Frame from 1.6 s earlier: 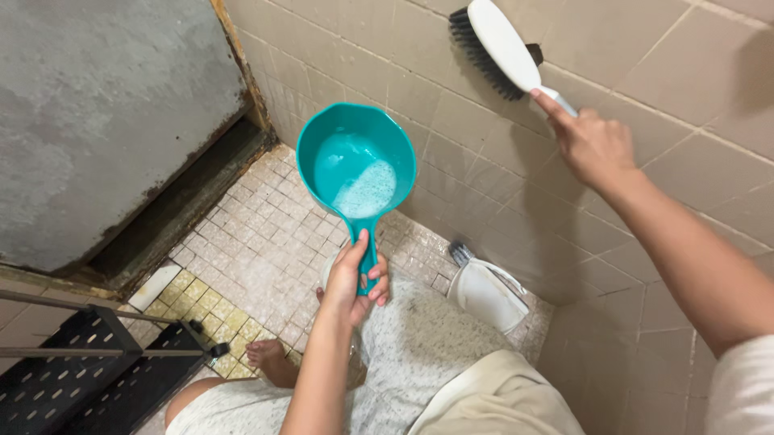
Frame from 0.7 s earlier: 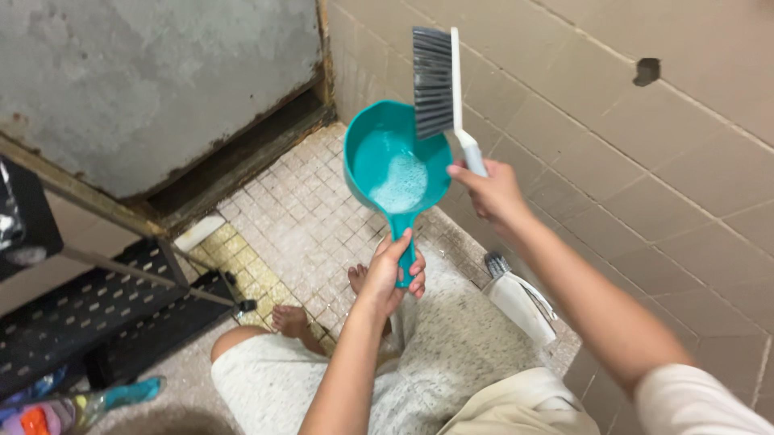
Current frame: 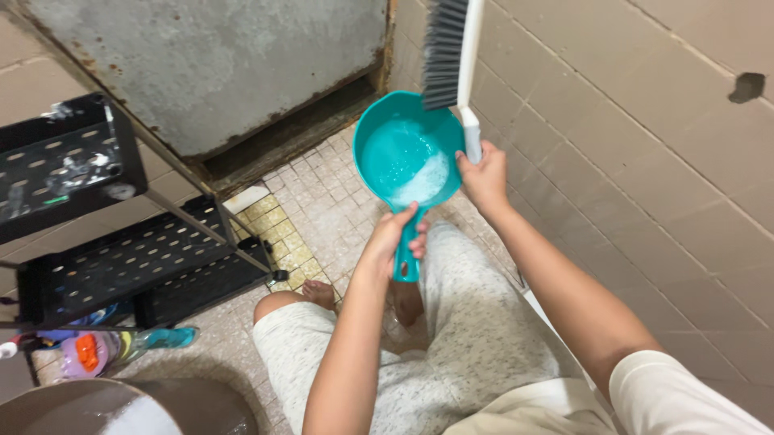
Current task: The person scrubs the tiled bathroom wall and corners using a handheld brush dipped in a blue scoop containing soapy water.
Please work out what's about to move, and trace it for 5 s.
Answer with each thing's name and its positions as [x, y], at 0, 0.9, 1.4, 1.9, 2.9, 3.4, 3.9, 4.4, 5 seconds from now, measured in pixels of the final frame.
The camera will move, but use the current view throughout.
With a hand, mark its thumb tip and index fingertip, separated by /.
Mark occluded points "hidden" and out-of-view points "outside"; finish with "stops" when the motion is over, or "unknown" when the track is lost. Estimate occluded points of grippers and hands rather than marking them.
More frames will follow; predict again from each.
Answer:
teal plastic water scoop: [408, 160] [326, 141] [348, 156] [360, 157] [448, 167] [440, 165] [427, 169] [421, 167] [403, 156]
white hand brush with dark bristles: [458, 70] [366, 168] [499, 44] [623, 48] [714, 79] [623, 120] [623, 69] [565, 95] [574, 36]
left hand: [417, 201]/[418, 213] [358, 192]/[360, 200] [366, 197]/[370, 203] [383, 202]/[379, 209] [449, 219]/[450, 222] [439, 216]/[445, 217] [429, 215]/[434, 218] [425, 213]/[424, 218] [407, 215]/[406, 217]
right hand: [457, 153]/[465, 157] [418, 166]/[415, 173] [550, 80]/[548, 66] [678, 127]/[681, 102] [741, 176]/[753, 145] [675, 184]/[669, 161] [658, 154]/[656, 120] [618, 140]/[613, 116] [615, 97]/[615, 84]

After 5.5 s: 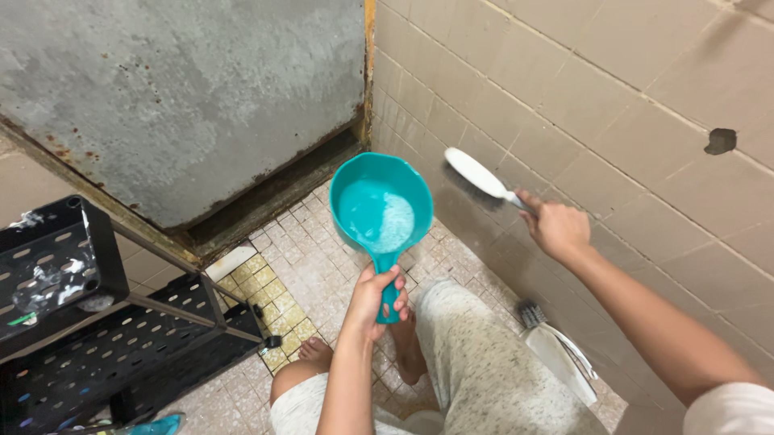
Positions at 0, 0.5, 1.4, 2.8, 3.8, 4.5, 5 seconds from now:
teal plastic water scoop: [381, 211] [377, 217] [410, 144] [376, 198] [359, 202] [385, 195] [360, 241]
white hand brush with dark bristles: [480, 180] [407, 206] hidden outside outside [565, 108] [532, 308]
left hand: [396, 266]/[393, 270] [402, 267]/[396, 268] [416, 197]/[422, 199] [392, 243]/[391, 244] [375, 250]/[378, 249] [390, 244]/[395, 245] [378, 263]/[378, 267]
right hand: [522, 214]/[518, 194] [453, 216]/[446, 203] outside outside [666, 9]/outside [620, 177]/[626, 164] [569, 328]/[562, 315]

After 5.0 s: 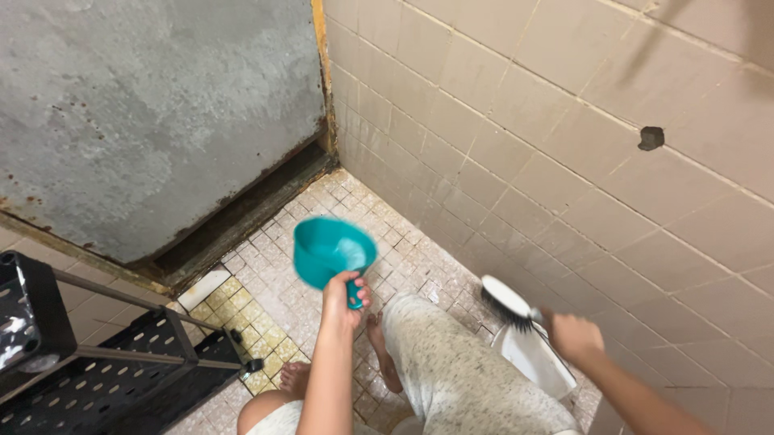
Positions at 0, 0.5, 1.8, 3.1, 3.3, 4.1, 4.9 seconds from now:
teal plastic water scoop: [334, 254] [324, 135] outside outside outside [258, 294] [345, 208]
white hand brush with dark bristles: [510, 304] [515, 328] outside outside outside [299, 183] [370, 120]
left hand: [354, 273]/[354, 278] [374, 183]/[367, 175] outside outside outside [301, 367]/[299, 369] [353, 259]/[352, 266]
right hand: [547, 322]/[540, 309] [546, 356]/[552, 344] outside/[246, 418] outside outside/[269, 423] [328, 244]/[342, 239] [384, 187]/[389, 180]

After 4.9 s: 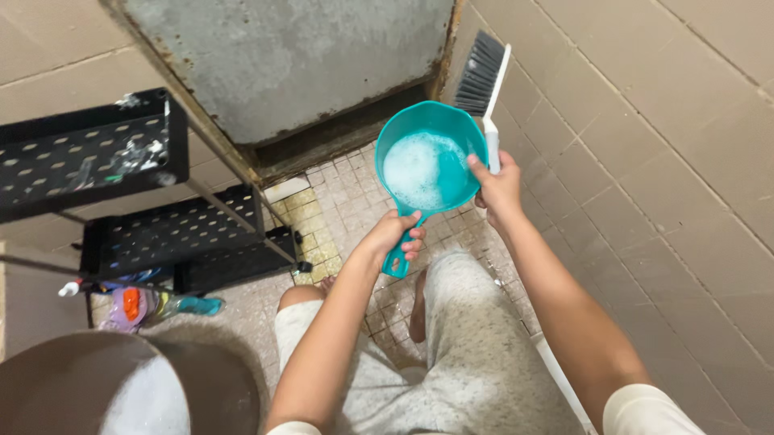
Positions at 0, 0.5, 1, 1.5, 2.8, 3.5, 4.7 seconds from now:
teal plastic water scoop: [429, 166] [411, 165] [413, 167] [398, 149] [368, 113] [380, 113] [408, 118]
white hand brush with dark bristles: [486, 87] [444, 146] [423, 165] [448, 52] [450, 106] [466, 120] [539, 8]
left hand: [420, 215]/[416, 222] [414, 205]/[412, 210] [416, 205]/[418, 208] [400, 187]/[400, 189] [372, 148]/[374, 153] [382, 148]/[383, 151] [409, 157]/[406, 161]
right hand: [474, 158]/[480, 153] [486, 196]/[490, 174] [464, 187]/[464, 171] [507, 91]/[502, 91] [470, 128]/[464, 115] [495, 155]/[484, 139] [570, 60]/[575, 77]

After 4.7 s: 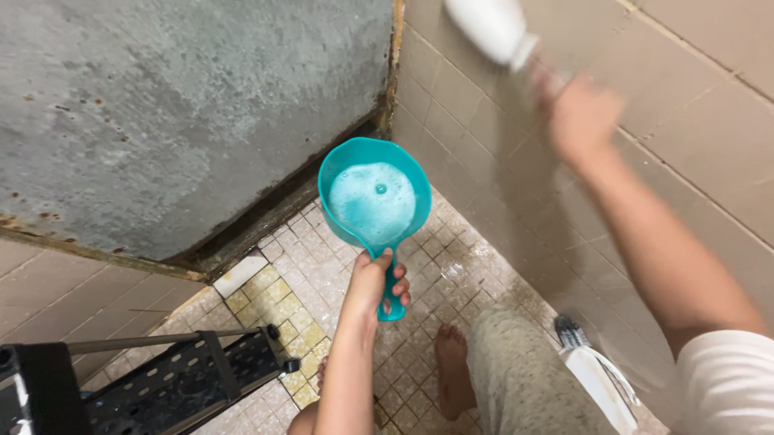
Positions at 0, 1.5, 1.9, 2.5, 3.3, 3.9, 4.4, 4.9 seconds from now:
teal plastic water scoop: [375, 202] [388, 205] [395, 206] [402, 189] [379, 203] [403, 207] [430, 206] [470, 221]
white hand brush with dark bristles: [493, 29] [462, 122] [421, 195] [426, 206] [569, 25] [551, 93] [664, 114] outside
left hand: [390, 250]/[388, 255] [405, 255]/[405, 257] [417, 256]/[417, 257] [421, 244]/[418, 247] [402, 252]/[399, 249] [417, 259]/[414, 257] [436, 262]/[434, 262] [469, 281]/[465, 284]
right hand: [545, 85]/[553, 101] [534, 197]/[502, 210] [501, 233]/[495, 209] [519, 215]/[515, 227] [613, 120]/[611, 94] [611, 162]/[610, 130] [704, 226]/[716, 196] outside

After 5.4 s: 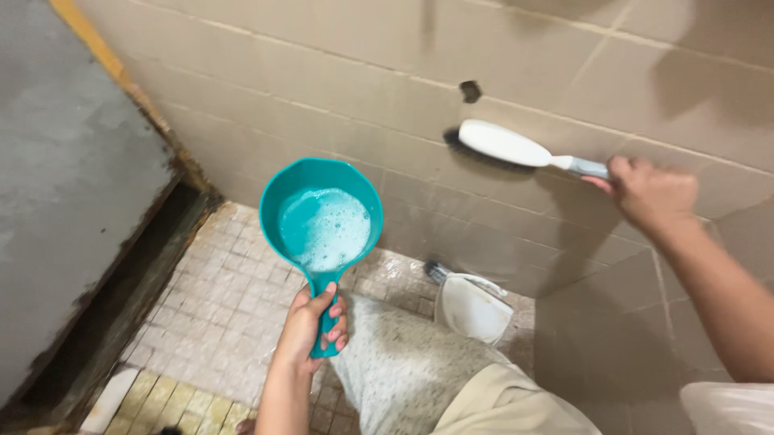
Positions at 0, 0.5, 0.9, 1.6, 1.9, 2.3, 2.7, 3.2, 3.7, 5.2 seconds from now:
teal plastic water scoop: [322, 226] [363, 220] [367, 213] [386, 204] [370, 196] [360, 206] [366, 204] [370, 199] [372, 194] [397, 209]
white hand brush with dark bristles: [510, 147] [533, 179] [592, 143] outside [500, 101] outside [485, 172] [730, 215] outside [720, 226]
left hand: [333, 285]/[330, 293] [372, 280]/[372, 288] [374, 273]/[376, 280] [384, 273]/[384, 284] [373, 269]/[377, 276] [364, 277]/[367, 286] [368, 277]/[375, 286] [373, 275]/[379, 283] [374, 270]/[380, 276] [390, 283]/[399, 288]
right hand: [593, 178]/[634, 180] [599, 221]/[631, 219] [600, 233]/[615, 235] [660, 229]/[669, 224] [539, 195]/[555, 178] [694, 245]/[708, 244] [537, 237]/[544, 225] [633, 277]/[648, 277] [670, 251]/[694, 250] [636, 273]/[633, 282]

